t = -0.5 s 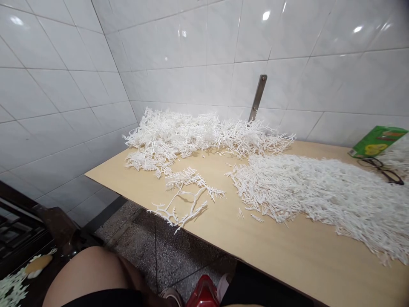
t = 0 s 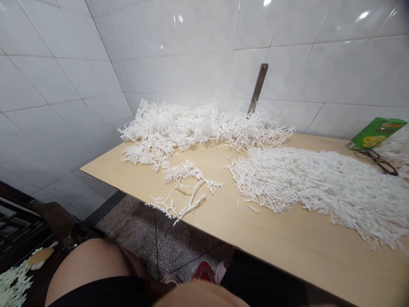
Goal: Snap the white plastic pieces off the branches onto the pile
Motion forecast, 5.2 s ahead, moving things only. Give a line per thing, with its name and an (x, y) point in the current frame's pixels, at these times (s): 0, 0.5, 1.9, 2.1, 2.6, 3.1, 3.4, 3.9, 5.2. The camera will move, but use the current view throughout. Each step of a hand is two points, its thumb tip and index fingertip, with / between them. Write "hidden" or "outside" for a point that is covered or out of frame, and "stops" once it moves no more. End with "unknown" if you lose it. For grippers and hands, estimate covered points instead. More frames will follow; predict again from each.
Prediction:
white plastic branch: (184, 191) (184, 191) (189, 171) (188, 169) (182, 173) stops

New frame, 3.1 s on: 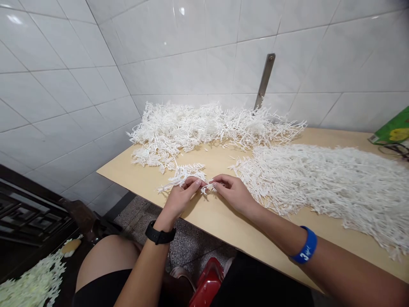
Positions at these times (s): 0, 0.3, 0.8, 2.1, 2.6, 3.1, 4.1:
white plastic branch: (186, 177) (186, 176) (186, 177) (184, 177) (185, 178) (184, 182) (178, 185)
left hand: (201, 182)/(203, 186) (206, 187)/(205, 186) (206, 189)/(206, 188) (206, 188)/(203, 185) (207, 189)/(205, 187) (223, 192)/(228, 189) (207, 176)/(213, 171)
right hand: (214, 183)/(210, 185) (212, 184)/(210, 186) (209, 185)/(208, 187) (205, 189)/(207, 194) (206, 190)/(213, 204) (207, 197)/(211, 203) (208, 186)/(210, 194)

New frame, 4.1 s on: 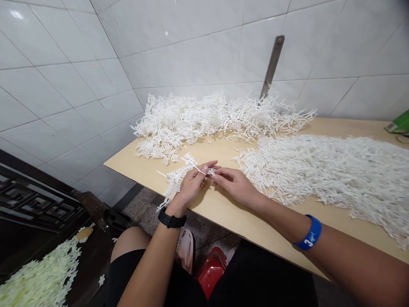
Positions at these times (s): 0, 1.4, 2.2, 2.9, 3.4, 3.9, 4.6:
left hand: (210, 166)/(216, 162) (213, 169)/(220, 171) (200, 160)/(208, 167) (211, 167)/(219, 168) (210, 165)/(218, 158) (213, 169)/(223, 163) (199, 162)/(212, 163)
right hand: (211, 177)/(213, 184) (214, 178)/(217, 186) (215, 177)/(220, 188) (212, 178)/(217, 189) (216, 170)/(211, 172) (212, 176)/(212, 186) (220, 178)/(221, 185)

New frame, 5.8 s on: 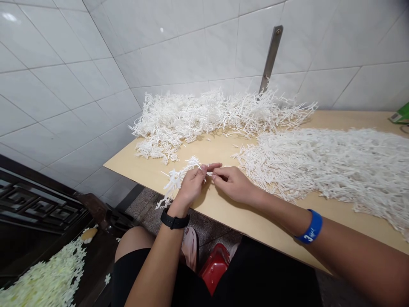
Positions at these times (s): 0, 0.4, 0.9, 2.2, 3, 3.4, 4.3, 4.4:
left hand: (208, 164)/(220, 167) (199, 159)/(212, 164) (213, 167)/(220, 157) (212, 167)/(222, 157) (207, 164)/(219, 170) (206, 164)/(218, 169) (214, 170)/(224, 160) (210, 167)/(223, 162)
right hand: (212, 177)/(223, 186) (218, 175)/(229, 183) (207, 173)/(212, 182) (214, 175)/(213, 181) (210, 184)/(220, 194) (209, 183)/(218, 193) (206, 183)/(211, 190) (206, 181)/(215, 192)

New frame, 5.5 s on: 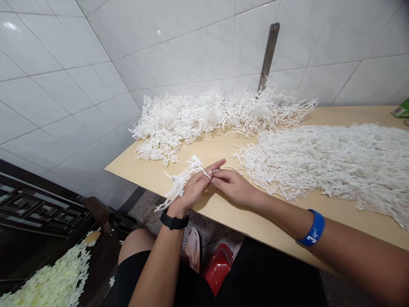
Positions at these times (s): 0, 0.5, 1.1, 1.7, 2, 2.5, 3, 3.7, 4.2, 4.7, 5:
white plastic branch: (181, 179) (182, 180) (165, 183) (167, 184) (167, 184) (179, 178) (189, 181) (206, 161) stops
left hand: (213, 171)/(224, 162) (214, 172)/(222, 165) (192, 160)/(200, 168) (191, 161)/(197, 162) (189, 162)/(196, 163) (208, 170)/(212, 163) (214, 183)/(221, 182) (202, 169)/(206, 180) stops
right hand: (208, 179)/(205, 187) (210, 180)/(213, 188) (207, 191)/(213, 198) (232, 165)/(222, 167) (214, 175)/(204, 176) (229, 162)/(221, 156) (217, 170)/(212, 168) (211, 175)/(211, 173) (212, 175)/(214, 181) (213, 172)/(212, 165) (210, 179)/(210, 172)

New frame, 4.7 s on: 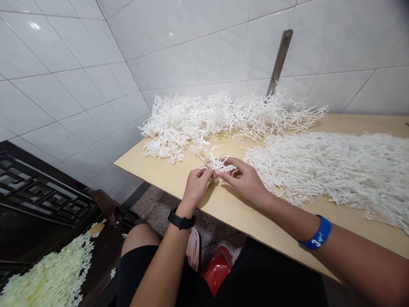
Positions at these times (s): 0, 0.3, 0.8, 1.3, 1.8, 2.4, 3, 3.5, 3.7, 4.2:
left hand: (212, 171)/(215, 181) (212, 171)/(214, 180) (211, 171)/(213, 179) (212, 170)/(216, 178) (203, 163)/(215, 168) (218, 168)/(233, 174) (223, 173)/(236, 171) (219, 170)/(232, 166) (218, 170)/(233, 166) (216, 167)/(229, 177)
right hand: (220, 172)/(219, 165) (217, 179)/(217, 172) (218, 175)/(219, 181) (218, 176)/(224, 184) (221, 167)/(222, 181) (210, 185)/(216, 198) (208, 190)/(215, 199) (207, 187)/(213, 191) (209, 183)/(215, 196) (209, 183)/(220, 198)

